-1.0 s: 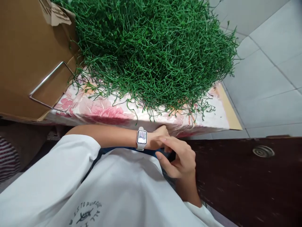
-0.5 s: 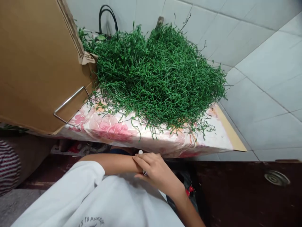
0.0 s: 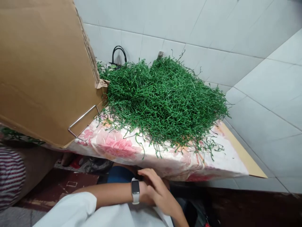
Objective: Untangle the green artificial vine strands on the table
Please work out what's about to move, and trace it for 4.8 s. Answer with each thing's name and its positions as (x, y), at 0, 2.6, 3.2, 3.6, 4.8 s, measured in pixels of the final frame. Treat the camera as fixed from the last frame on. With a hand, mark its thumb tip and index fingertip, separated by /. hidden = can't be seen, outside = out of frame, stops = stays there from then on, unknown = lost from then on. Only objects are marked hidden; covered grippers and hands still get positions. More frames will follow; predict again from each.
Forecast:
small bunch of green vine strands: hidden hidden hidden (166, 99) (134, 91)
right hand: (145, 189)/(137, 174) (158, 173)/(152, 175) (159, 172)/(183, 146) (186, 155)/(177, 157) (209, 93)/(211, 99)

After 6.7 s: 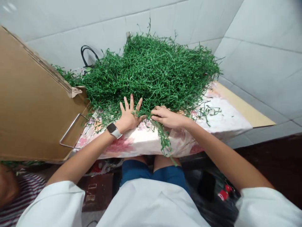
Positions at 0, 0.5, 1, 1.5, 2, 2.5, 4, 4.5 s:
large pile of green artificial vines: (151, 76) (149, 69) (147, 69) (145, 88) stops
small bunch of green vine strands: (160, 129) (160, 117) (159, 107) (167, 110) (136, 103) (139, 112) (128, 130) (126, 129)
left hand: (145, 116)/(140, 98) (139, 98)/(136, 84) (138, 104)/(136, 87) (120, 111)/(121, 110) (87, 91)/(90, 96) (133, 124)/(129, 114) (145, 133)/(144, 130) (148, 135)/(143, 132)

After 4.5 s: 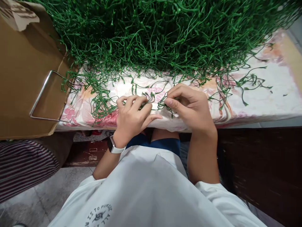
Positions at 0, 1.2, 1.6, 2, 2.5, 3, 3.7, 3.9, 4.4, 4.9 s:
small bunch of green vine strands: (127, 103) (124, 105) (123, 106) (124, 105) (123, 105) (119, 105) (117, 104) stops
left hand: (158, 113)/(150, 108) (151, 110)/(156, 105) (150, 109)/(151, 108) (149, 109)/(153, 106) (146, 109)/(151, 111) (147, 108)/(147, 109) (149, 108)/(147, 109) (148, 109)/(149, 107) (147, 109)/(151, 106) (146, 109)/(150, 110)
right hand: (163, 102)/(166, 106) (162, 107)/(154, 101) (166, 107)/(167, 108) (159, 108)/(155, 106) (166, 109)/(167, 111) (184, 104)/(181, 102) (194, 78)/(198, 67) (166, 101)/(163, 92) (160, 105)/(158, 106) (170, 99)/(167, 104)

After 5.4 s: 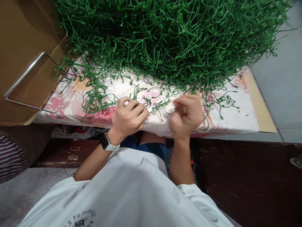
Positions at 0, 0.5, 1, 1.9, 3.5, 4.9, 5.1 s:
left hand: (142, 111)/(144, 115) (142, 110)/(144, 114) (142, 110)/(144, 113) (143, 110)/(144, 114) (141, 111)/(141, 116) (147, 112)/(147, 110) (144, 112)/(150, 108)
right hand: (181, 100)/(176, 104) (179, 99)/(176, 97) (156, 112)/(161, 113) (184, 95)/(188, 105) (187, 96)/(193, 97) (174, 101)/(182, 85) (174, 99)/(175, 94)

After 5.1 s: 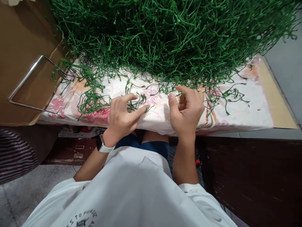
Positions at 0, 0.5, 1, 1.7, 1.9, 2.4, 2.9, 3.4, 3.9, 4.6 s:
left hand: (141, 110)/(147, 106) (141, 112)/(150, 115) (148, 119)/(142, 115) (139, 108)/(142, 106) (141, 108)/(143, 105) (144, 112)/(148, 107) (147, 112)/(142, 113) (144, 109)/(140, 115) (144, 112)/(139, 115) (146, 112)/(142, 113)
right hand: (171, 95)/(172, 90) (152, 111)/(150, 105) (155, 108)/(154, 109) (152, 111)/(158, 113) (157, 109)/(162, 114) (163, 103)/(167, 109) (162, 103)/(165, 110) (162, 100)/(166, 108) (174, 94)/(180, 91) (157, 106)/(161, 111)

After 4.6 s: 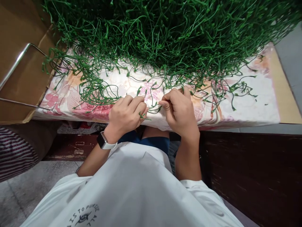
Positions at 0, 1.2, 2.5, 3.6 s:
left hand: (147, 107)/(143, 108) (137, 105)/(139, 107) (134, 97)/(136, 99) (139, 97)/(141, 101)
right hand: (160, 101)/(164, 106) (202, 87)/(185, 84) (148, 106)/(146, 110) (160, 92)/(154, 101)

